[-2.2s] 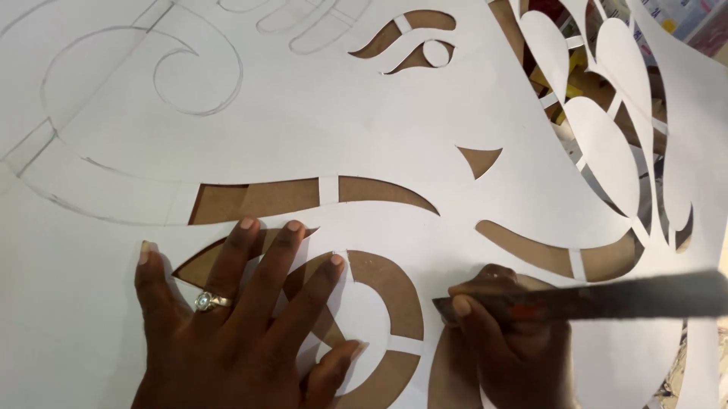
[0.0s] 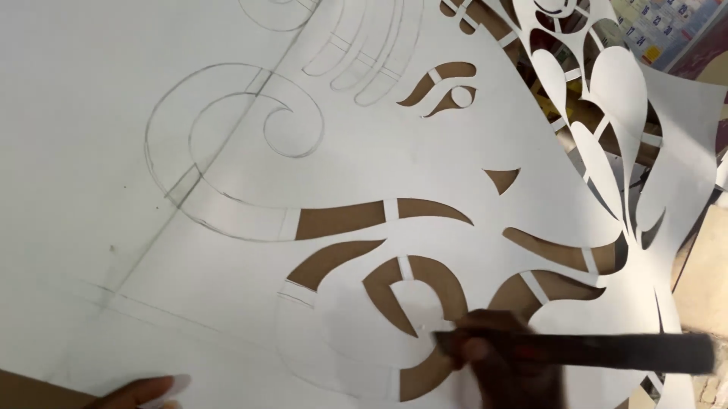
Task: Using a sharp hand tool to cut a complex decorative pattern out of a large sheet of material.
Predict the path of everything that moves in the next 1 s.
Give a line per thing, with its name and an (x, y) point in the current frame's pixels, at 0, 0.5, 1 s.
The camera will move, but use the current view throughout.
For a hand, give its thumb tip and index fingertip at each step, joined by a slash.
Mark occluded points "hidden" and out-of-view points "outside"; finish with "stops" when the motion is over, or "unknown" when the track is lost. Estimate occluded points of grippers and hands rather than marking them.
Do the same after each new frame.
flat metal cutting knife: (574, 349) (439, 311) (431, 311)
right hand: (473, 340)/(466, 323) (357, 315)/(357, 315) (351, 319)/(350, 320)

